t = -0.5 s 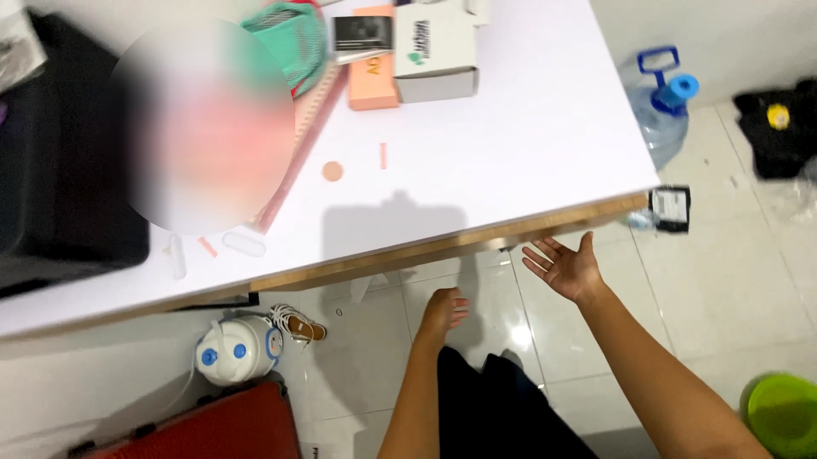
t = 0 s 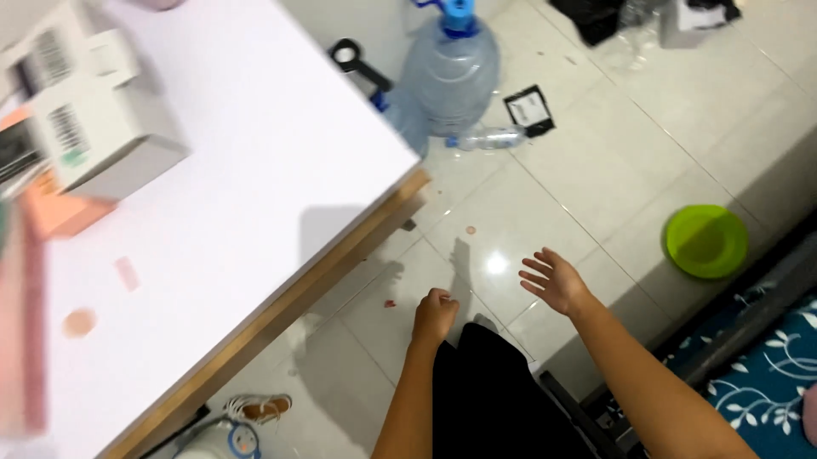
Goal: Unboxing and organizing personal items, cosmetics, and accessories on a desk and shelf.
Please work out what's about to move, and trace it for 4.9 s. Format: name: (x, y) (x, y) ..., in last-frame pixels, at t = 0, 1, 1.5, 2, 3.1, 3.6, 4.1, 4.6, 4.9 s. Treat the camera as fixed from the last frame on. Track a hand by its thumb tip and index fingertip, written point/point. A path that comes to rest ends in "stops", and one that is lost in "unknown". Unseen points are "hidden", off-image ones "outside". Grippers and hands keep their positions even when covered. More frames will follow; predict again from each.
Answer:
small round peach makeup puff: (471, 229) (471, 229) (472, 233) (480, 202) (302, 123) (131, 108) (107, 108) stops
left hand: (455, 301)/(446, 294) (469, 264)/(459, 254) (471, 250)/(468, 235) (477, 204)/(478, 205) (309, 126)/(322, 127) (103, 217)/(121, 195) (110, 274)/(107, 259) (130, 325)/(89, 303) (38, 429)/(23, 414)
right hand: (545, 249)/(532, 254) (499, 262)/(497, 237) (480, 246)/(470, 234) (482, 202)/(480, 198) (306, 141)/(302, 105) (143, 121)/(138, 83) (218, 197)/(216, 187) (159, 288)/(120, 271) (133, 316)/(82, 305)

